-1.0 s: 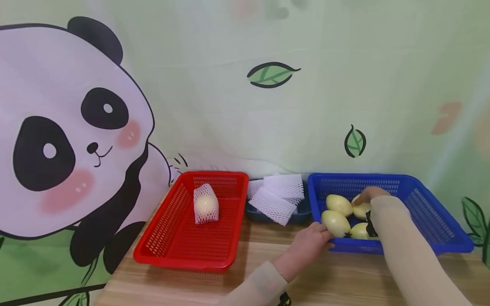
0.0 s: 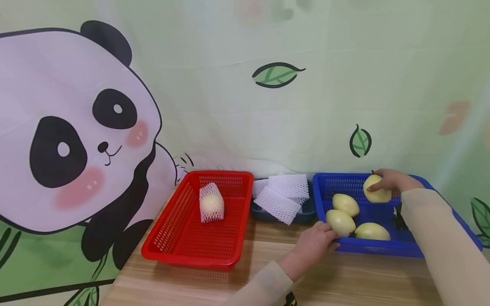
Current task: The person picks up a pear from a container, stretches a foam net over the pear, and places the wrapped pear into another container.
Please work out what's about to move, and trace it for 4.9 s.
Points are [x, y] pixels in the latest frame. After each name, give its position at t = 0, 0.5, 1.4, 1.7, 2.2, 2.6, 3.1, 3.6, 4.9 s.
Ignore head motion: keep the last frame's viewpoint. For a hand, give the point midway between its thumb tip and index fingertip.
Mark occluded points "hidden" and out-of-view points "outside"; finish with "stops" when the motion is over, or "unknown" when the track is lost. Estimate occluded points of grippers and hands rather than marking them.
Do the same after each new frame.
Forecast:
yellow pear: [377, 189] [370, 181] [331, 197] [314, 210] [296, 228] [288, 240] stops
left hand: [328, 234] [328, 232] [277, 223] [269, 217] [263, 217] [259, 221] [260, 224] [259, 226] [272, 200]
right hand: [359, 180] [356, 172] [323, 188] [308, 199] [290, 220] [282, 232] [280, 234] [279, 234] [296, 253]

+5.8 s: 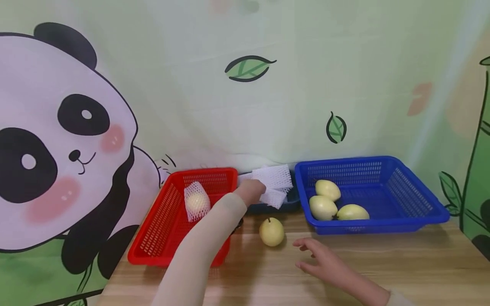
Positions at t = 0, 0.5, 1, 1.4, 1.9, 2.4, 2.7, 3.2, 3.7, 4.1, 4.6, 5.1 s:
white foam net: [271, 196] [265, 179] [257, 164] [259, 171] [273, 187] [279, 191] [276, 193] [271, 199] [273, 204] [276, 212] [275, 224] [269, 221]
left hand: [257, 192] [256, 172] [249, 160] [249, 167] [263, 181] [270, 194] [265, 199] [267, 203] [258, 203] [265, 222] [259, 234] [261, 235]
right hand: [288, 246] [288, 246] [287, 238] [283, 217] [272, 204] [276, 200] [273, 202] [270, 203] [285, 200] [283, 207] [288, 226] [277, 224]

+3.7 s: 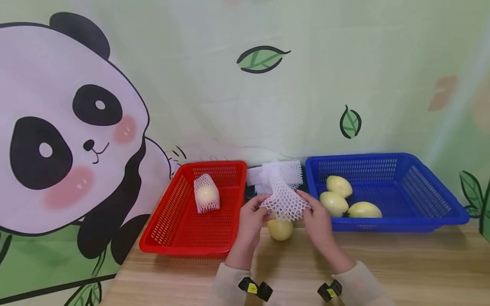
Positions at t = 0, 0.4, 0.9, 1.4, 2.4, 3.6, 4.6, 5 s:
yellow pear: [280, 228] [280, 228] [280, 228] [280, 228] [281, 223] [280, 222] [279, 218] [276, 205]
white foam net: [284, 200] [287, 208] [284, 219] [279, 217] [281, 224] [281, 225] [280, 222] [278, 208]
left hand: [267, 197] [274, 217] [268, 229] [270, 229] [269, 234] [272, 212] [273, 211] [270, 198]
right hand: [295, 195] [293, 202] [297, 222] [286, 219] [289, 232] [291, 230] [304, 239] [302, 238]

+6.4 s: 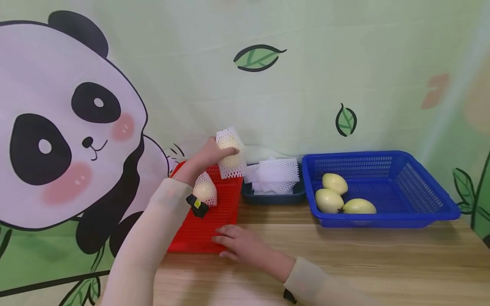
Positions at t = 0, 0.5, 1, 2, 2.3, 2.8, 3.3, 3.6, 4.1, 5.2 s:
yellow pear: [230, 150] [213, 149] [210, 161] [226, 182] [226, 185] stops
white foam net: [230, 153] [213, 151] [210, 162] [226, 184] [226, 187] stops
left hand: [227, 147] [216, 146] [214, 157] [226, 176] [230, 180] [230, 179] [225, 147] [231, 150] [254, 164] [308, 205]
right hand: [217, 241] [217, 241] [218, 241] [219, 242] [219, 241] [219, 242] [218, 241] [222, 238] [264, 235] [325, 184]

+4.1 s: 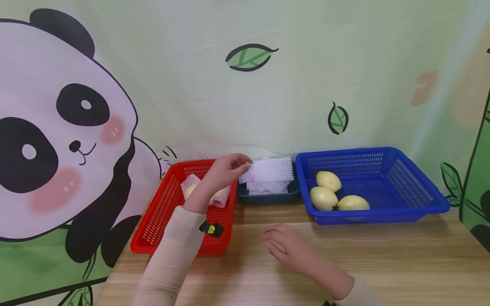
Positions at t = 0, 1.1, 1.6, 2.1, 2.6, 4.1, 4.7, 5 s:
yellow pear: [328, 181] [328, 181] [328, 181] [328, 181] [328, 182] [328, 175] [331, 171] [332, 165]
left hand: [249, 164] [304, 203] [314, 210] [312, 210] [311, 211] [311, 211] [310, 210] [297, 212]
right hand: [261, 235] [319, 182] [318, 156] [316, 162] [322, 172] [316, 170] [317, 167] [319, 162]

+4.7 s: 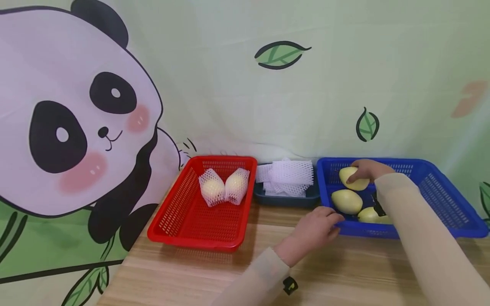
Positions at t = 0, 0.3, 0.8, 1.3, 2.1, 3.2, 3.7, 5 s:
yellow pear: [354, 178] [356, 173] [341, 175] [305, 200] [292, 218] [288, 220] stops
left hand: [329, 218] [316, 219] [284, 219] [261, 219] [256, 222] [254, 221] [257, 180] [282, 165]
right hand: [338, 173] [341, 168] [331, 168] [301, 192] [287, 209] [283, 213] [287, 214] [304, 272]

